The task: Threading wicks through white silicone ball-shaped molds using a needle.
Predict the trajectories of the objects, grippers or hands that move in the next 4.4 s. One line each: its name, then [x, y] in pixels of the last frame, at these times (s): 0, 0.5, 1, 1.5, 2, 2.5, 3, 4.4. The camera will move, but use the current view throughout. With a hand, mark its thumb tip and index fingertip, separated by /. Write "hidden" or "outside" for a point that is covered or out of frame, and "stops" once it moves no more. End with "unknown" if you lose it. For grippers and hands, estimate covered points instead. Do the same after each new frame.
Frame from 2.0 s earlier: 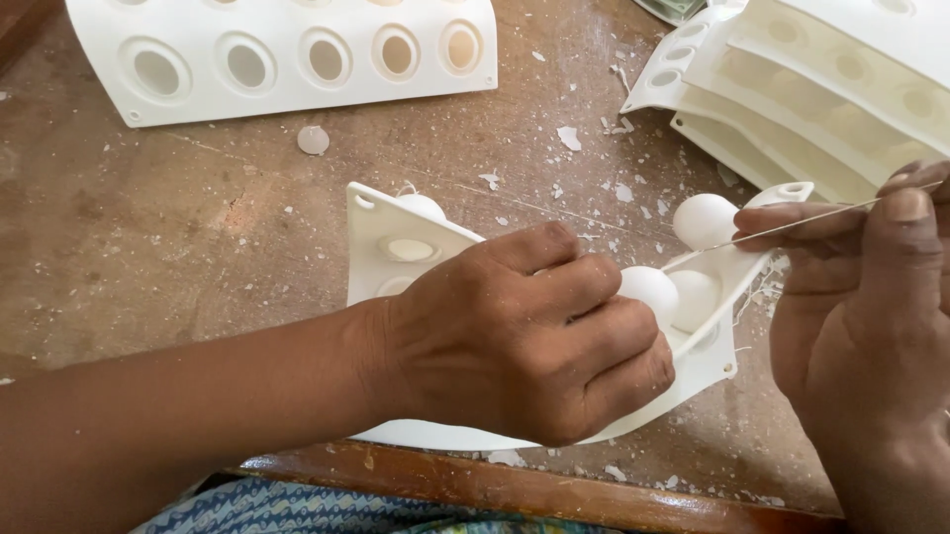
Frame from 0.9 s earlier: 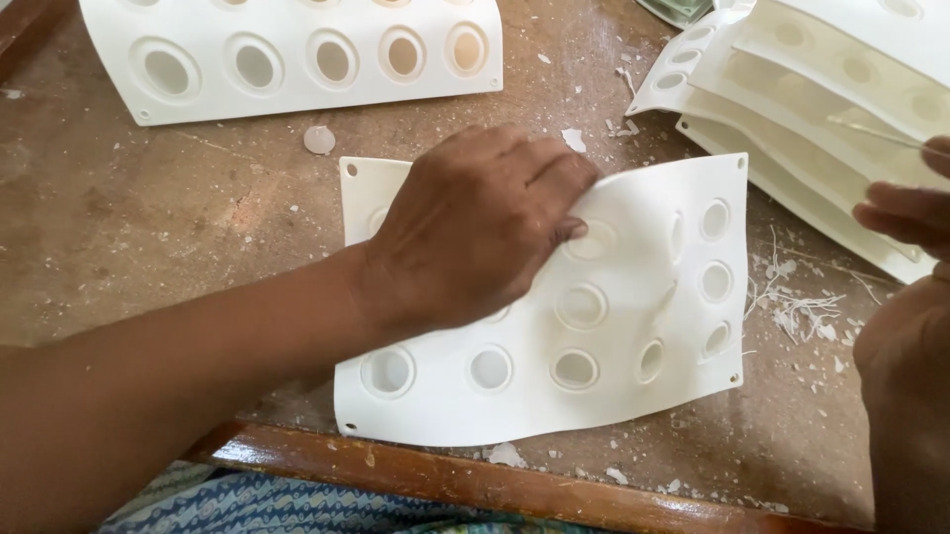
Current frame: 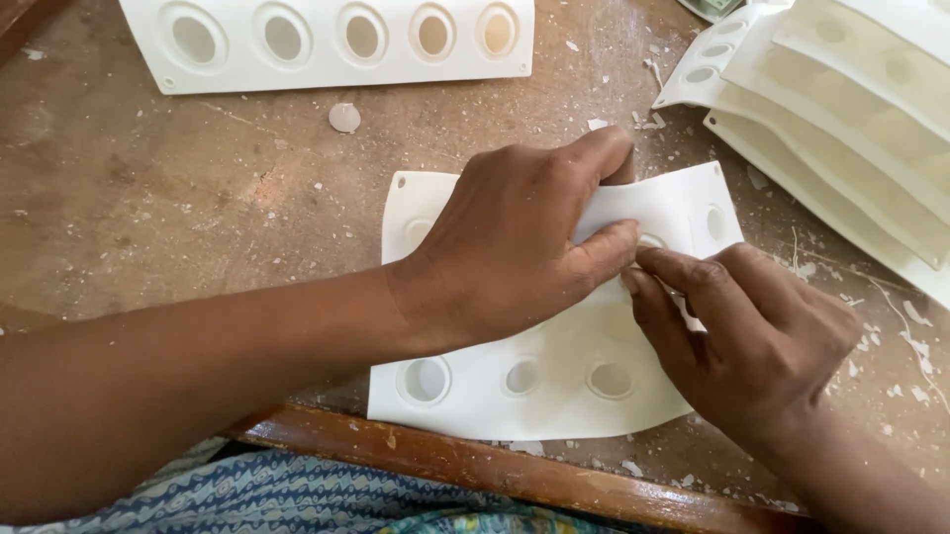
white silicone ball mold: [552, 309] [555, 316] [563, 317] [571, 326] [563, 325] [563, 324] [538, 285] [547, 248]
left hand: [631, 228]/[603, 193] [639, 262]/[612, 225] [628, 234]/[603, 203] [642, 254]/[611, 222] [633, 234]/[607, 202] [634, 237]/[608, 205] [593, 157]/[594, 123] [634, 266]/[640, 259]
right hand: [634, 274]/[653, 258] [647, 266]/[672, 260] [643, 265]/[667, 262] [637, 278]/[667, 271] [703, 274]/[729, 277] [643, 266]/[658, 257] [837, 234]/[785, 223] [840, 272]/[838, 256]

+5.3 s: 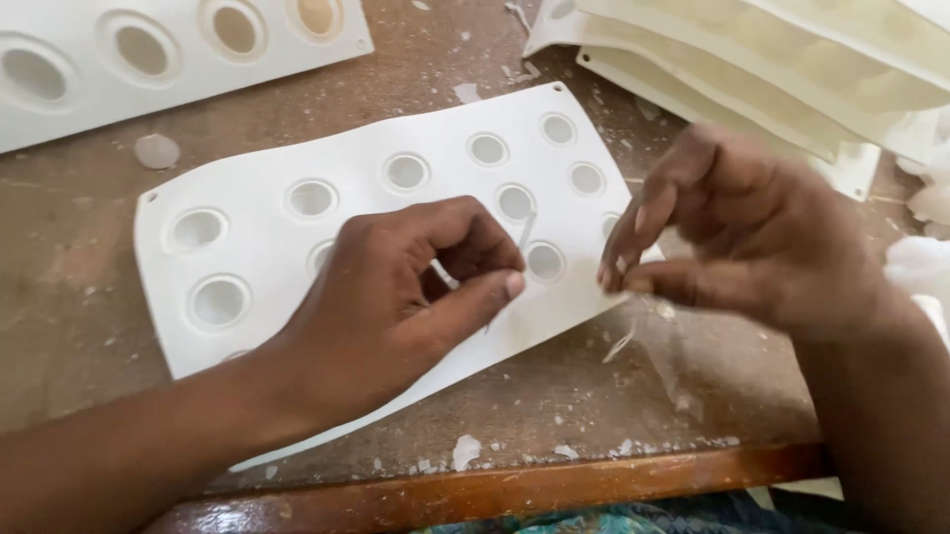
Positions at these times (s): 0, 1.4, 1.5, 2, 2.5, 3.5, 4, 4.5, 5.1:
white silicone ball mold: [393, 260] [393, 260] [393, 260] [393, 260] [393, 260] [393, 260] [393, 260] [393, 260] [397, 284]
metal needle: [514, 267] [512, 249] [515, 249] [514, 246] [514, 254] [477, 213] [481, 213] [481, 214] [494, 211]
short white wick: [619, 270] [513, 314] [513, 314] [511, 308] [508, 309] [491, 302] [492, 301] [490, 298] [489, 293]
curled white wick piece: [620, 341] [671, 331] [671, 331] [671, 331] [671, 331] [671, 331] [671, 331] hidden hidden
left hand: [513, 282]/[507, 283] [499, 283]/[487, 290] [501, 284]/[489, 288] [500, 280]/[488, 284] [500, 288]/[489, 289] [470, 243]/[465, 255] [475, 249]/[470, 257] [475, 248]/[469, 260] [482, 249]/[478, 256]
right hand: [655, 273]/[653, 246] [658, 302]/[693, 298] [696, 262]/[727, 263] [663, 360]/[652, 363] [634, 206]/[643, 195] [769, 171]/[775, 173] [766, 187]/[771, 174] [679, 324]/[672, 278] [598, 251]/[615, 220]

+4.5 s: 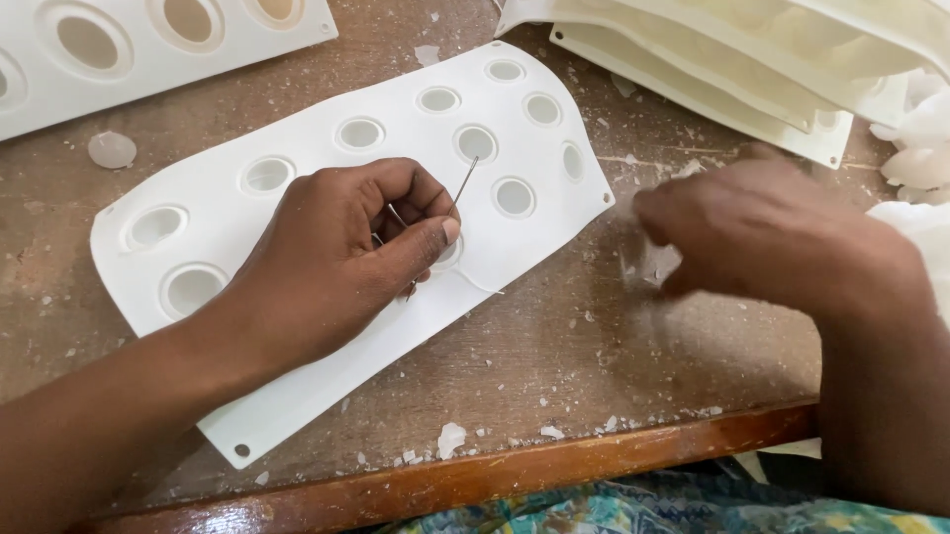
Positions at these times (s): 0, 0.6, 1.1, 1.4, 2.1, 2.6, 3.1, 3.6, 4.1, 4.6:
white silicone ball mold: [353, 230] [379, 265] [327, 282] stops
metal needle: [459, 193] [469, 188] [489, 201] [480, 212] [486, 236] [474, 207] [478, 221] [484, 242] stops
short white wick: [471, 279] [468, 272] [473, 294] [504, 319] [541, 255] [502, 278] [521, 288] [519, 258] stops
left hand: [453, 228]/[449, 241] [458, 227]/[455, 236] [471, 265]/[475, 262] [469, 267]/[470, 259] [467, 281]/[465, 277] [460, 255]/[456, 248] [460, 268]/[450, 259] [461, 281]/[455, 271] stops
right hand: [667, 303]/[660, 257] [584, 231]/[601, 200] [512, 294]/[496, 251] [531, 272]/[519, 255] [551, 209]/[525, 213] [526, 238]/[502, 247] [526, 259]/[509, 255] [544, 229]/[530, 223] stops

